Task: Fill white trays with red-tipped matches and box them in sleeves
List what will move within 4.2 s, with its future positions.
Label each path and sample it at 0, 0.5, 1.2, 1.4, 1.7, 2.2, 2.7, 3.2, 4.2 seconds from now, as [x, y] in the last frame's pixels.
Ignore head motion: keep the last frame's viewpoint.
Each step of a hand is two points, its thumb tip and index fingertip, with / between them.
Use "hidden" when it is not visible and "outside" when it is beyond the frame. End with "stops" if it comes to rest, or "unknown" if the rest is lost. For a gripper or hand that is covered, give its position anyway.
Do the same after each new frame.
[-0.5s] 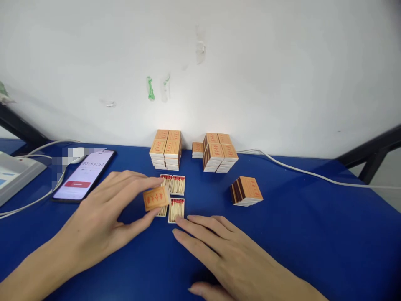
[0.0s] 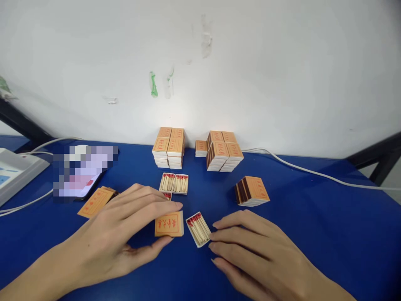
orange matchbox sleeve: [169, 224] [175, 237] [174, 231] [176, 234] [182, 241] [189, 245] [187, 272] [192, 284] [212, 206]
white tray of red-tipped matches: [199, 229] [200, 227] [201, 231] [201, 236] [201, 244] [208, 259] [192, 297] hidden hidden
left hand: [165, 226]/[180, 210] [169, 237]/[169, 244] [164, 234]/[164, 241] [164, 238]/[165, 245] [169, 245]/[172, 252] [179, 253]/[179, 219] [180, 249]/[177, 219] [191, 274]/[185, 225] [143, 194]/[138, 178]
right hand: [216, 253]/[209, 251] [202, 237]/[200, 209] [211, 239]/[205, 223] [212, 242]/[203, 226] [207, 256]/[201, 238] [200, 279]/[207, 248] outside/[187, 245] unknown

